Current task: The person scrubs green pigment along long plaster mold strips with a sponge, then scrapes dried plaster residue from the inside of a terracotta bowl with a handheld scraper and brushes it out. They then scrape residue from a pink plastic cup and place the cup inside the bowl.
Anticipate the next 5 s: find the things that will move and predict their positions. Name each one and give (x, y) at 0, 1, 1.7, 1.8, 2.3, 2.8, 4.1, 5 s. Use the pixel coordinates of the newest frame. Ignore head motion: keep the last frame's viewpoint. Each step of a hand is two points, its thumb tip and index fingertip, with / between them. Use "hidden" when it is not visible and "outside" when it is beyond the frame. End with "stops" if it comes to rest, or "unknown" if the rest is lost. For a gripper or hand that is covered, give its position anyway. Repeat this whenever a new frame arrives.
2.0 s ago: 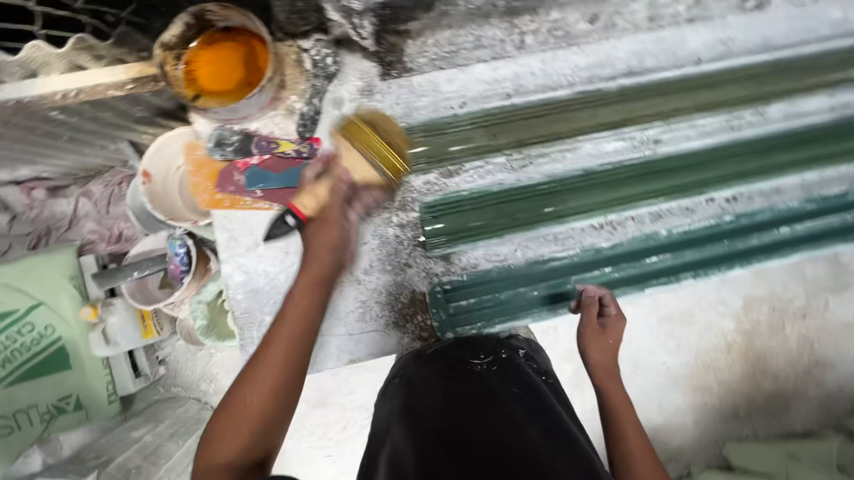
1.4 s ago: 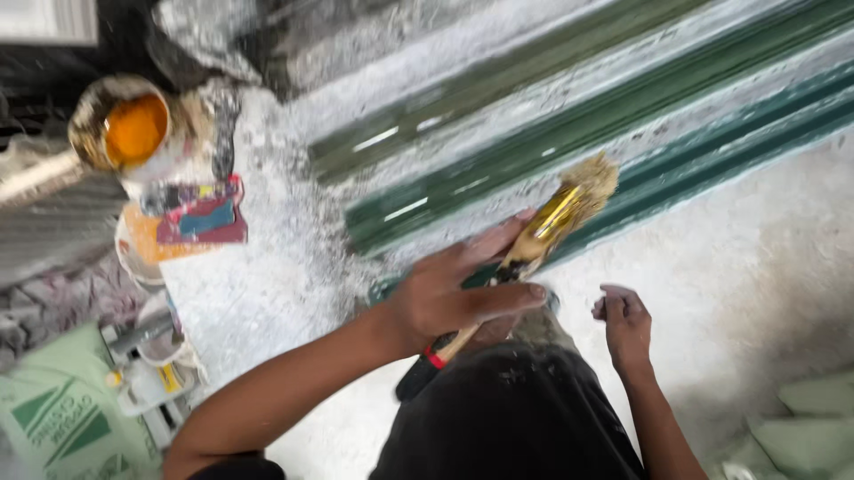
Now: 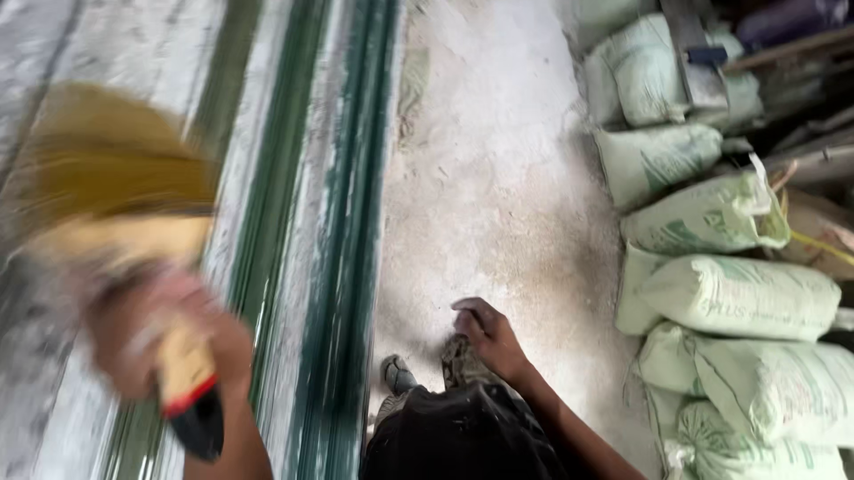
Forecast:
wide wooden paintbrush with red and black tip: (140, 267) outside outside outside (373, 80) (356, 206) outside outside
left hand: (193, 325)/(145, 322) outside outside outside (384, 78)/(374, 76) (372, 199)/(357, 208) outside outside
right hand: (461, 316)/(454, 311) (443, 86)/(435, 94) (447, 66)/(439, 79) (454, 65)/(448, 77) (460, 74)/(452, 84) (401, 106)/(396, 117) outside outside

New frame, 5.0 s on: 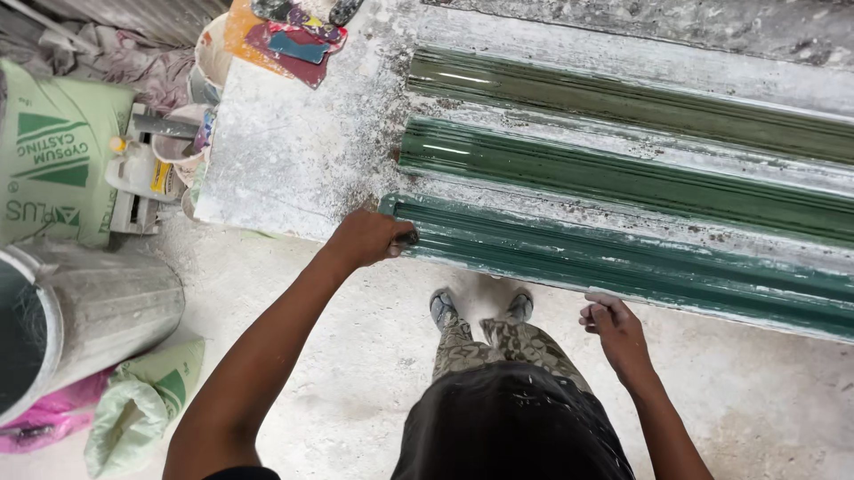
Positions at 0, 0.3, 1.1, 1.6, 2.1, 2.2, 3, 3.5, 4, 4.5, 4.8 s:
wide wooden paintbrush with red and black tip: (404, 240) (416, 259) (737, 309) outside outside outside outside outside outside outside outside
left hand: (396, 251)/(410, 231) (417, 260)/(433, 247) (720, 311)/(753, 305) outside outside outside outside outside outside outside outside
right hand: (597, 306)/(587, 298) (613, 339)/(603, 331) (748, 438)/(736, 419) outside outside outside outside outside outside outside outside

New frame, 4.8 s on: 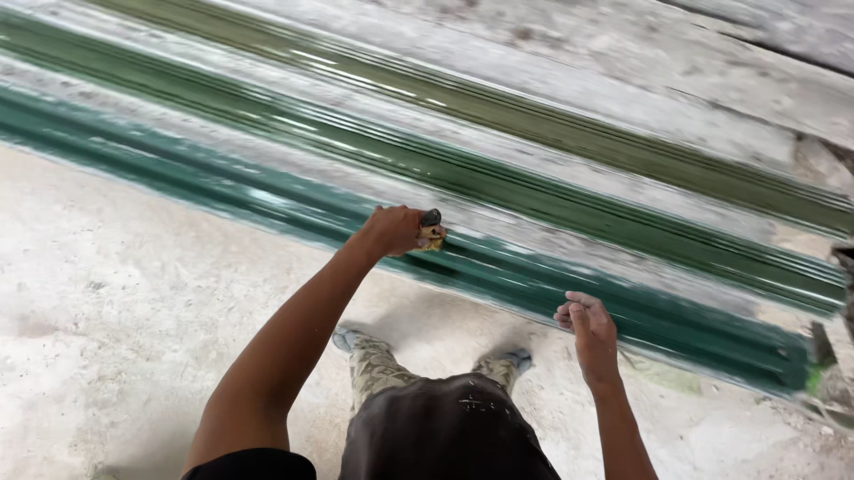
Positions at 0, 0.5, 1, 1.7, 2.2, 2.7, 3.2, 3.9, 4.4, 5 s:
wide wooden paintbrush with red and black tip: (431, 231) (279, 172) (95, 108) outside outside outside outside (301, 195) (494, 268) (684, 331)
left hand: (426, 245)/(427, 227) (273, 185)/(283, 164) (89, 121)/(96, 108) outside outside outside outside/(0, 106) (296, 208)/(309, 183) (485, 274)/(505, 254) (684, 325)/(709, 311)
right hand: (575, 304)/(568, 293) (356, 231)/(355, 225) (142, 122)/(150, 128) (9, 74)/(20, 79) (37, 84)/(48, 86) (46, 123)/(61, 123) (95, 185)/(109, 183) (291, 356)/(302, 347) (450, 407)/(455, 396) (626, 423)/(623, 411)

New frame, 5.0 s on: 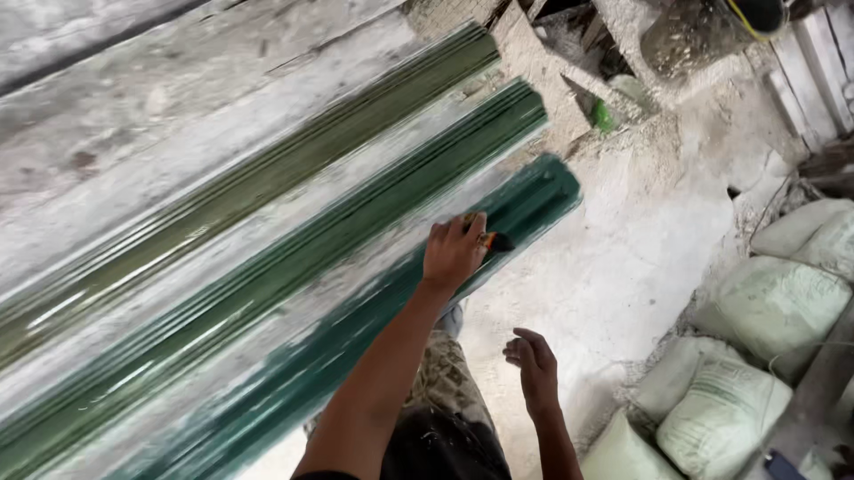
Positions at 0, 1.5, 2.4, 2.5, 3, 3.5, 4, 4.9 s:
wide wooden paintbrush with red and black tip: (484, 239) (556, 166) (195, 441) outside outside outside outside outside
left hand: (481, 232)/(482, 210) (561, 180)/(556, 160) (237, 394)/(210, 386) (170, 438)/(143, 434) outside outside outside outside
right hand: (523, 335)/(515, 325) (605, 284)/(594, 278) (366, 296)/(359, 291) (305, 339)/(300, 332) outside outside outside outside

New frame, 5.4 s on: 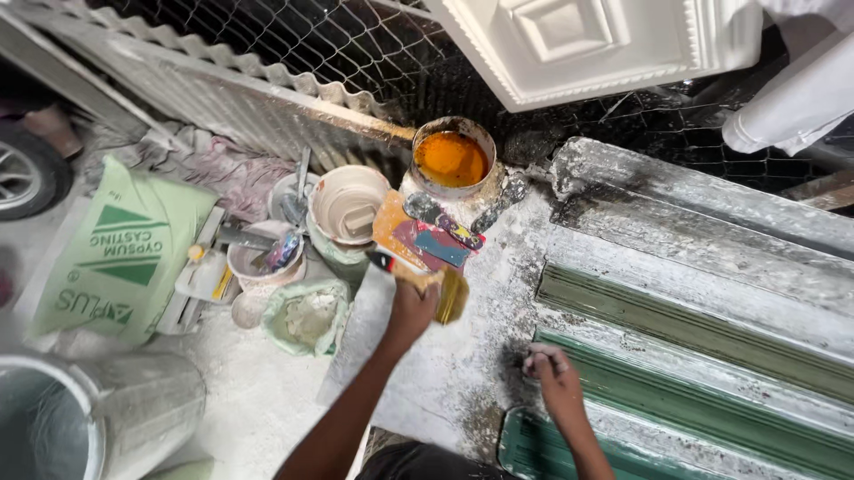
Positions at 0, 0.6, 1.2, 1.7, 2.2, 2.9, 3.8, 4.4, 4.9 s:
wide wooden paintbrush with red and black tip: (422, 281) (468, 149) (452, 144) stops
plaster-coated terracotta-colored bowl: (351, 205) (351, 205) (351, 210) (333, 208) (320, 247) (384, 329) (351, 367) stops
plaster-crusted black rectangular scoop: (355, 221) (355, 221) (355, 221) (355, 221) (355, 221) (389, 315) (400, 284) (402, 270) (405, 271)
left hand: (439, 284)/(430, 273) (488, 155)/(484, 154) (335, 232)/(323, 238) (330, 233)/(336, 240) (277, 312)/(287, 302) (357, 399)/(344, 395) (340, 358)/(311, 328) (335, 318)/(339, 305) (347, 310)/(330, 288)
right hand: (537, 355)/(529, 348) (516, 345)/(510, 339) (491, 323)/(486, 321) (487, 317)/(484, 315) (376, 271)/(369, 252) (388, 363)/(369, 311) (374, 310)/(368, 283) (390, 285)/(391, 279) (390, 282)/(370, 292)

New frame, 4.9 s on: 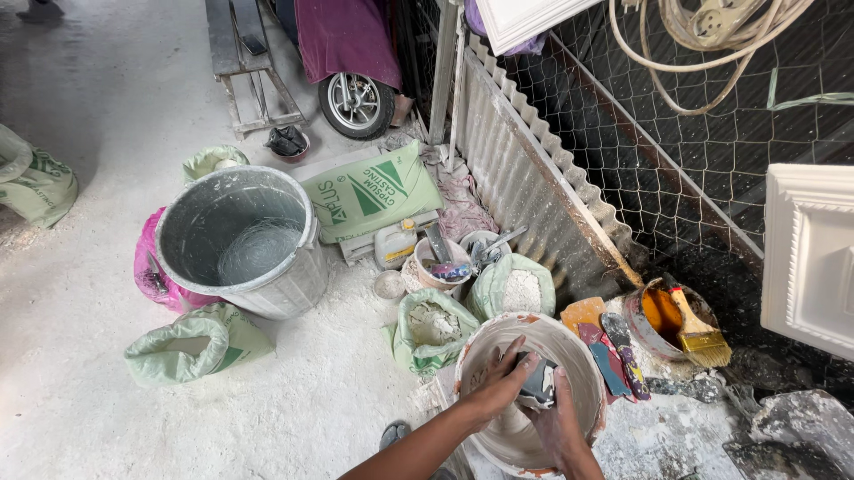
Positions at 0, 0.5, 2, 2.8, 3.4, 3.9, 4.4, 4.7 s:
plaster-crusted black rectangular scoop: (535, 380) (530, 388) (526, 391) (530, 383) (552, 391) (552, 402) (547, 385) (537, 381)
left hand: (535, 357)/(522, 334) (544, 370)/(522, 361) (529, 370)/(528, 347) (519, 362)/(514, 346) (551, 378)/(533, 336) (545, 373)/(532, 341) (537, 322)/(545, 322) (544, 317)/(541, 330)
right hand: (562, 371)/(531, 364) (558, 380)/(533, 370) (542, 383)/(542, 360) (532, 400)/(545, 356) (540, 414)/(575, 370) (553, 420)/(592, 377) (612, 366)/(576, 366) (600, 360)/(564, 364)

